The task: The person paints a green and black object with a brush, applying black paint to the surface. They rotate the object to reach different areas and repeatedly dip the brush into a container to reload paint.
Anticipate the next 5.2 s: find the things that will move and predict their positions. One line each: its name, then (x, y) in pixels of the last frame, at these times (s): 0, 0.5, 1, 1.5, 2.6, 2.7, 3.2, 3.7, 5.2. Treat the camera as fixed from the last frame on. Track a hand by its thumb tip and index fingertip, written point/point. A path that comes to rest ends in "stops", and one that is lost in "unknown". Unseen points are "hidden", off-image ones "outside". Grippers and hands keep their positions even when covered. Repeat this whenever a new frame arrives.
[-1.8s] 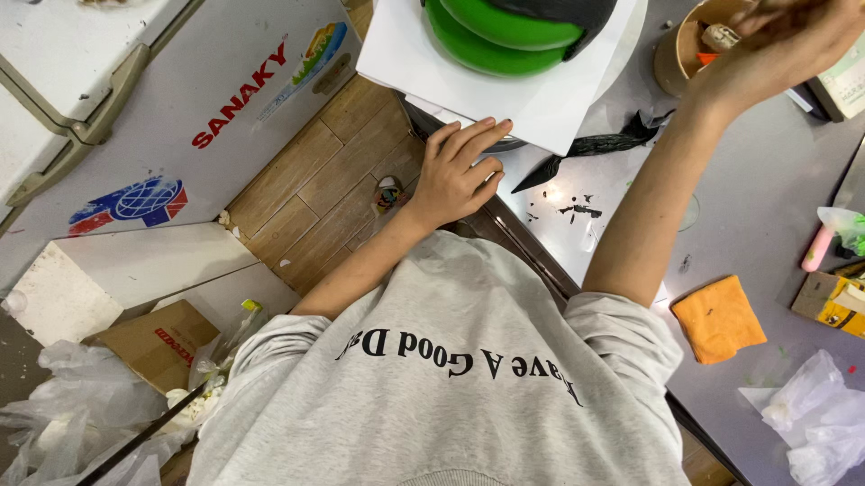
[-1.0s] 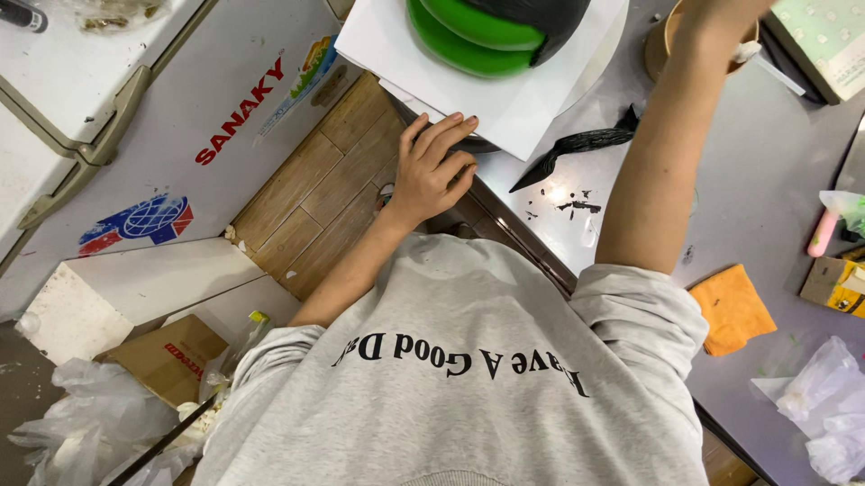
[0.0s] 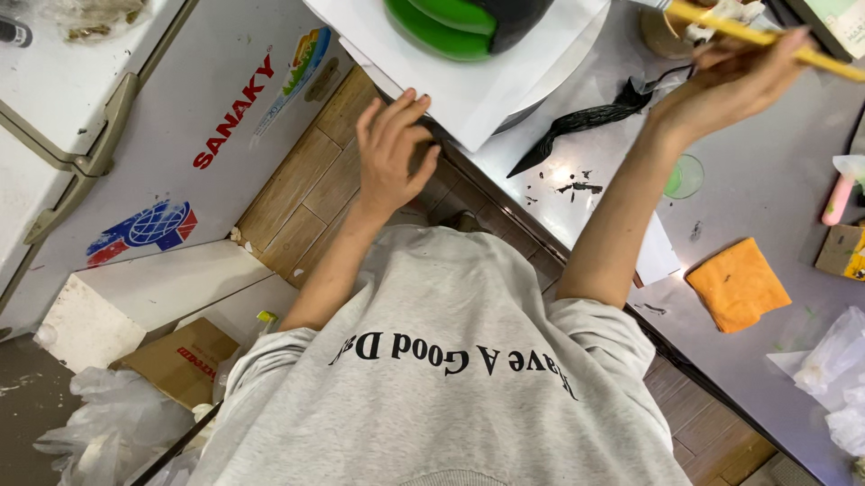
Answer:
yellow-handled paintbrush: (737, 31) outside (639, 71) (630, 89) (542, 151) (563, 152) (655, 31) (548, 110) (572, 121)
green and black rounded object: (466, 22) (466, 16) (466, 30) (457, 34) (476, 31) (478, 31) (475, 11) (480, 25) (482, 35)
white paper sheets: (459, 78) (472, 70) (473, 70) (466, 70) (476, 68) (477, 69) (468, 54) (479, 61) (477, 68)
round metal turntable: (511, 113) (501, 112) (498, 110) (495, 109) (488, 113) (490, 115) (485, 110) (479, 112) (500, 113)
left hand: (437, 143)/(429, 134) (484, 157)/(477, 127) (475, 149)/(471, 131) (471, 147)/(467, 134) (451, 130)/(445, 120) (449, 129)/(446, 120) (471, 125)/(464, 109) (466, 130)/(460, 117) (472, 138)/(471, 129)
right hand: (798, 44)/(764, 41) outside (675, 96)/(669, 88) (673, 121)/(661, 118) (557, 185)/(556, 173) (577, 198)/(574, 176) (665, 32)/outside (553, 153)/(552, 134) (581, 184)/(571, 154)

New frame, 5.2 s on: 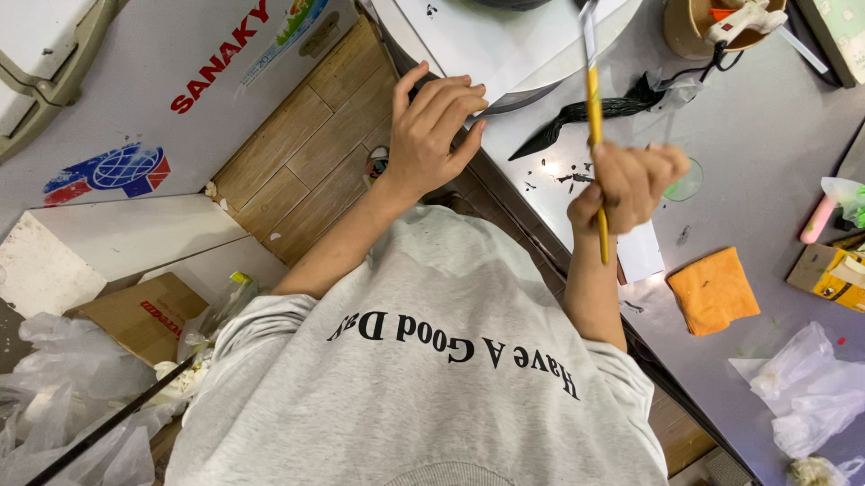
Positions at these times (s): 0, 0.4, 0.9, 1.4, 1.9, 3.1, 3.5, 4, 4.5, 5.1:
yellow-handled paintbrush: (595, 115) (560, 104) (618, 92) (692, 46) (553, 116) (546, 122) (651, 69) (612, 59) (527, 131) (724, 48)
green and black rounded object: (511, 4) (507, 1) outside outside (494, 2) outside outside outside (504, 2) outside
round metal turntable: (516, 94) (517, 89) (512, 91) (504, 88) (498, 85) (491, 87) (490, 89) (477, 91) stops
left hand: (484, 117)/(483, 107) (483, 118)/(482, 111) (465, 106)/(464, 102) (429, 84)/(425, 77) (417, 76)/(416, 74) (468, 117)/(466, 106) (456, 106)/(453, 96) (432, 93)/(429, 86) (432, 92)/(430, 85) (460, 112)/(454, 98)
right hand: (594, 183)/(587, 150) (553, 155)/(559, 128) (620, 162)/(615, 142) (685, 9)/outside (558, 160)/(554, 143) (556, 161)/(547, 148) (668, 121)/(652, 102) (619, 81)/(614, 66) (534, 169)/(523, 154) outside

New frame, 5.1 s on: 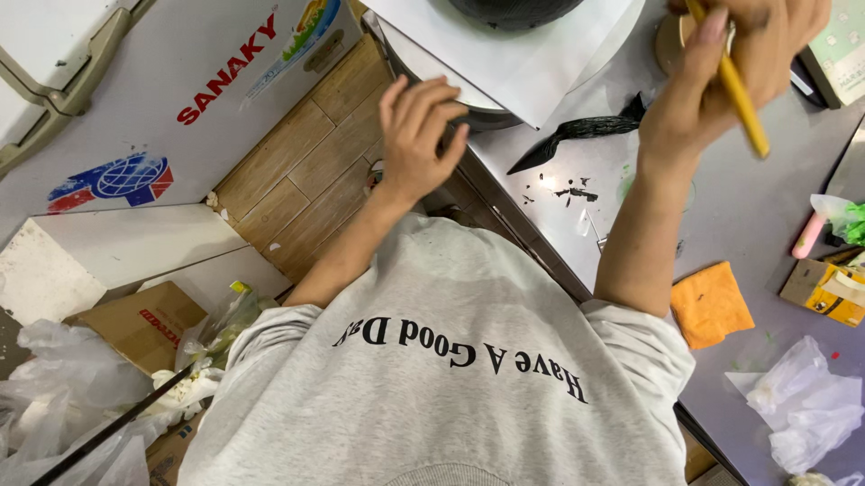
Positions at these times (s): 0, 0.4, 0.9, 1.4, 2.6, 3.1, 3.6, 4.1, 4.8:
yellow-handled paintbrush: (723, 61) (615, 103) (543, 138) (702, 84) (544, 153) (567, 122) (587, 126) (566, 141) (550, 143)
green and black rounded object: (516, 12) (512, 20) (501, 26) (517, 13) (520, 21) (513, 22) stops
round metal turntable: (481, 103) (483, 107) (481, 110) (530, 107) (514, 108) (478, 96) (494, 98) stops
left hand: (469, 120)/(463, 107) (479, 131)/(477, 119) (471, 129)/(469, 122) (482, 137)/(479, 122) (464, 128)/(462, 119) (498, 154)/(507, 134) (481, 144)/(483, 124) (472, 138)/(471, 122) (494, 155)/(500, 138)
right hand: (715, 12)/(694, 12) (634, 136)/(618, 124) (549, 180)/(543, 164) (698, 72)/(691, 56) (553, 190)/(544, 176) (565, 170)/(565, 145) (586, 185)/(585, 154) (576, 194)/(568, 162) (551, 194)/(551, 164)

